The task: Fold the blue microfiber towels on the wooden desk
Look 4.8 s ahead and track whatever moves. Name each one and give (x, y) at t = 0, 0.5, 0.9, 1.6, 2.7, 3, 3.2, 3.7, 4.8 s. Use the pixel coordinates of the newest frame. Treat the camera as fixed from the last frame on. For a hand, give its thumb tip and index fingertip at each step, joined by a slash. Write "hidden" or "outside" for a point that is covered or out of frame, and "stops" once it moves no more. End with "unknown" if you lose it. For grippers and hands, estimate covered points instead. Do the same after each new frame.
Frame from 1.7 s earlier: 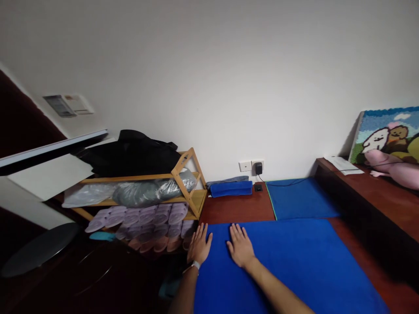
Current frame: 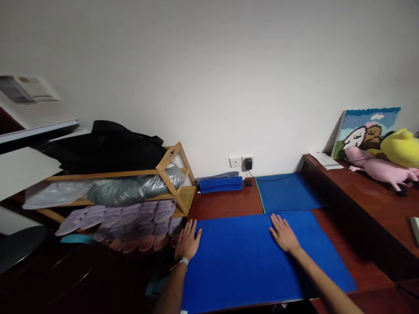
blue microfiber towel: (260, 257) (260, 257) (260, 257) (260, 257) (260, 257) (260, 253) (261, 254) (257, 264) (220, 270)
left hand: (199, 230)/(195, 220) (196, 230)/(193, 222) (204, 263)/(205, 246) (205, 261)/(205, 244) (260, 263)/(260, 257) unknown
right hand: (270, 229)/(271, 217) (300, 227)/(300, 215) (223, 258)/(225, 238) (326, 250)/(326, 236) (312, 214)/(305, 210) (312, 214)/(305, 211) (312, 214)/(306, 211) (300, 204)/(297, 203) (190, 231)/(187, 231)

